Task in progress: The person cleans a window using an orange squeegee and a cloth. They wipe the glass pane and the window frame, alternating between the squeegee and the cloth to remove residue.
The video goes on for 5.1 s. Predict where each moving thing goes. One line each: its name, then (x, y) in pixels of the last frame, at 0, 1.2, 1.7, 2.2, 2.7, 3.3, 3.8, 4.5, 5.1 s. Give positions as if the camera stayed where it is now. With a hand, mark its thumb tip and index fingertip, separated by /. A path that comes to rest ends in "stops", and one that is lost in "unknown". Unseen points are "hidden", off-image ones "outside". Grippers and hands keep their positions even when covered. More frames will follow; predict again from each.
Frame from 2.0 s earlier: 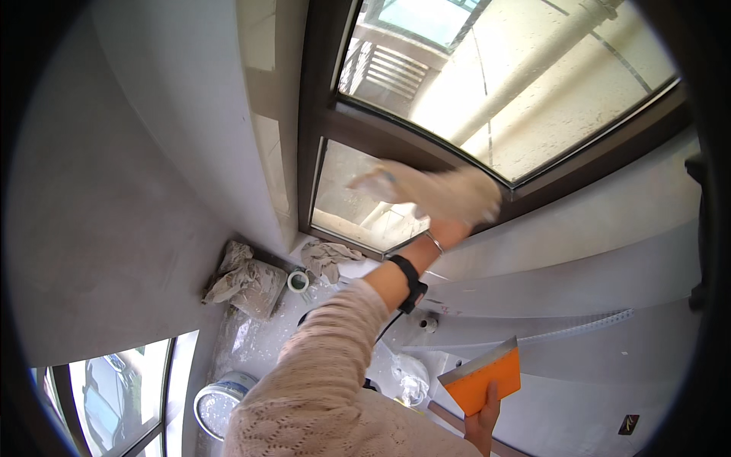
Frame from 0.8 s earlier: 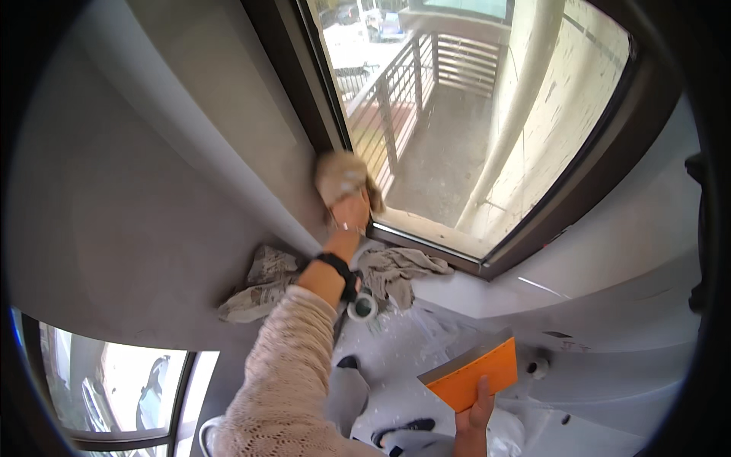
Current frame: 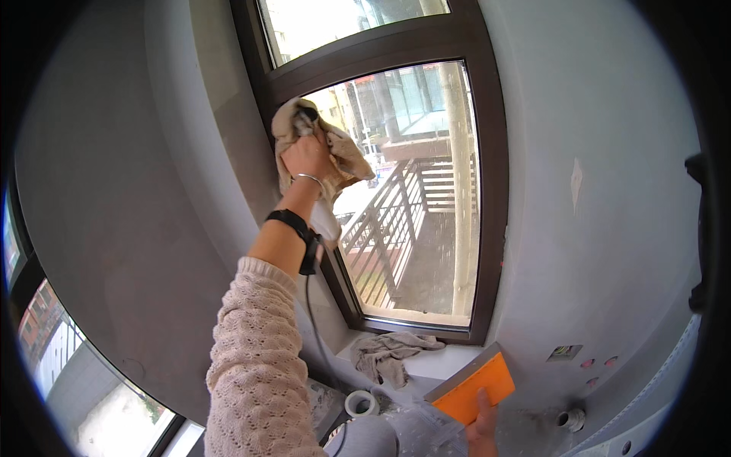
beige patterned cloth: (318, 146) (467, 174) (465, 343) (312, 163) (347, 297) (363, 322) (447, 382) (464, 336) (371, 329)
orange squeegee: (472, 386) (494, 404) (510, 421) (506, 410) (401, 401) (415, 393) outside outside outside
gray-brown towel: (391, 353) (391, 353) (391, 353) (391, 353) (391, 353) (430, 365) (490, 452) (492, 439) (498, 437)
left hand: (316, 119)/(301, 129) (481, 179)/(472, 166) (473, 352)/(474, 338) (319, 173)/(312, 159) (347, 305)/(347, 296) (368, 327)/(366, 326) (449, 360)/(449, 361) (467, 346)/(463, 343) (392, 331)/(378, 321)
right hand: (480, 392)/(484, 379) (502, 407)/(508, 392) (521, 426)/(523, 409) (519, 413)/(517, 399) (400, 405)/(409, 385) (415, 394)/(421, 386) outside/(504, 454) outside/(502, 451) outside/(508, 448)

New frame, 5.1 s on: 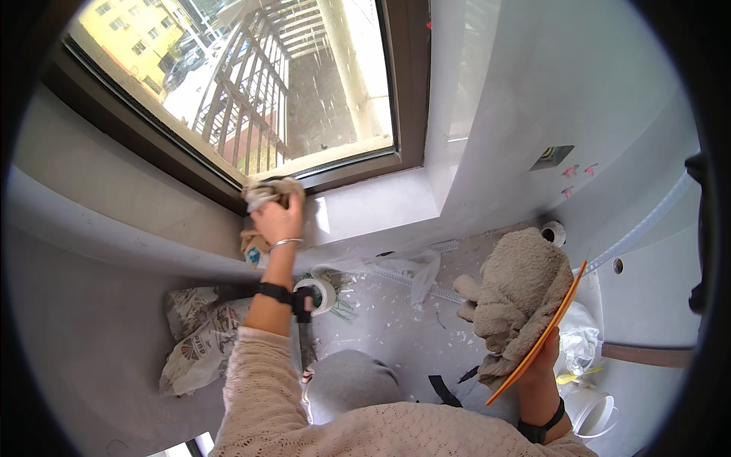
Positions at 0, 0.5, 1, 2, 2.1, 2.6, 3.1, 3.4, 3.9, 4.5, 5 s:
beige patterned cloth: (268, 206) (373, 198) (331, 207) (276, 220) (259, 225) (408, 197) (392, 205) (381, 176) (376, 194) (375, 184) (371, 184)
orange squeegee: (540, 332) (544, 333) (559, 343) (562, 324) (565, 328) (563, 339) (560, 334) (555, 332) (558, 337) (556, 332) (559, 330)
gray-brown towel: (517, 297) (519, 301) (531, 307) (528, 299) (528, 301) (535, 307) (533, 303) stops
left hand: (295, 193)/(271, 191) (389, 210)/(388, 199) (346, 208)/(334, 203) (296, 232)/(286, 227) (265, 235)/(258, 231) (405, 192)/(399, 185) (384, 205)/(384, 192) (396, 174)/(387, 165) (386, 184)/(382, 169) (383, 175)/(388, 166) (381, 177)/(387, 167)
right hand: (557, 331)/(524, 299) (559, 334)/(525, 302) (574, 346)/(544, 308) (576, 328)/(547, 295) (575, 331)/(546, 299) (577, 342)/(551, 307) (572, 339)/(543, 309) (571, 333)/(542, 307) (574, 340)/(546, 309) (572, 334)/(543, 305) (573, 333)/(545, 305)

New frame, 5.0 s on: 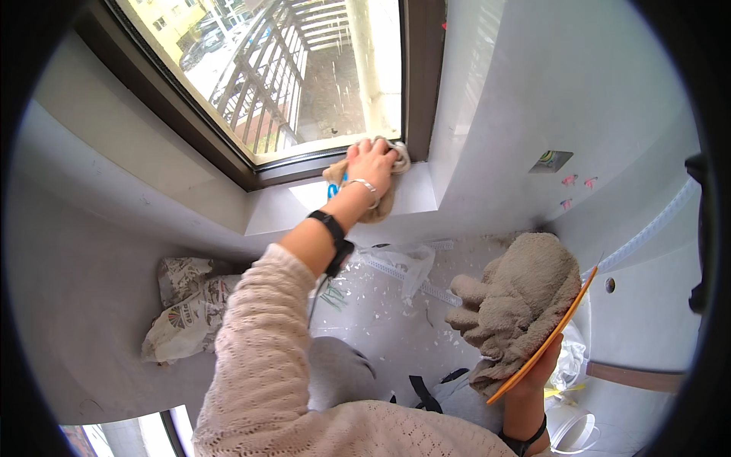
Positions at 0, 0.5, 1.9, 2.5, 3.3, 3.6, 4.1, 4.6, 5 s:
beige patterned cloth: (375, 174) (306, 196) (177, 108) (116, 59) (174, 78) hidden (343, 37) hidden (411, 97)
orange squeegee: (546, 335) (550, 320) (531, 304) (504, 286) (501, 278) (496, 269) (514, 290) (499, 276) (511, 286)
gray-brown towel: (520, 304) (516, 295) (505, 283) (483, 257) (478, 254) (469, 257) (484, 274) (476, 254) (488, 268)
left hand: (385, 168)/(392, 159) (299, 191)/(291, 169) (166, 100)/(144, 92) (112, 53)/(95, 37) (151, 83)/(148, 59) unknown
right hand: (561, 339)/(534, 309) (562, 324)/(535, 296) (547, 308)/(514, 283) (528, 285)/(497, 264) (522, 278)/(498, 261) (512, 272)/(497, 253) (533, 294)/(503, 273) (516, 281)/(499, 259) (530, 287)/(505, 265)

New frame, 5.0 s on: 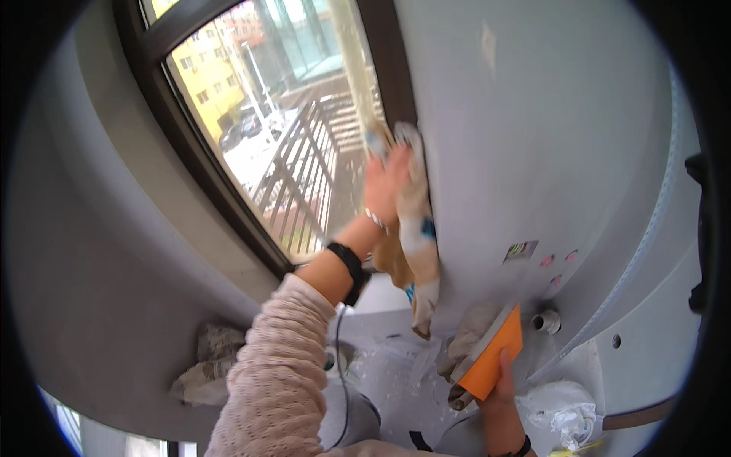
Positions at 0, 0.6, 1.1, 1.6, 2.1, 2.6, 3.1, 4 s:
beige patterned cloth: (409, 217) (333, 308) (424, 282) (325, 384) outside hidden hidden hidden
orange squeegee: (491, 353) (492, 360) (497, 369) (467, 419) (501, 454) outside hidden hidden
gray-brown towel: (471, 340) (470, 350) (462, 377) (441, 418) outside outside hidden hidden
left hand: (407, 179)/(408, 153) (304, 288)/(290, 282) (428, 294)/(429, 283) (317, 400)/(334, 400) outside unknown
right hand: (506, 351)/(486, 337) (507, 360)/(489, 352) (498, 369)/(476, 366) (475, 412)/(452, 415) (518, 444)/(491, 453) outside unknown

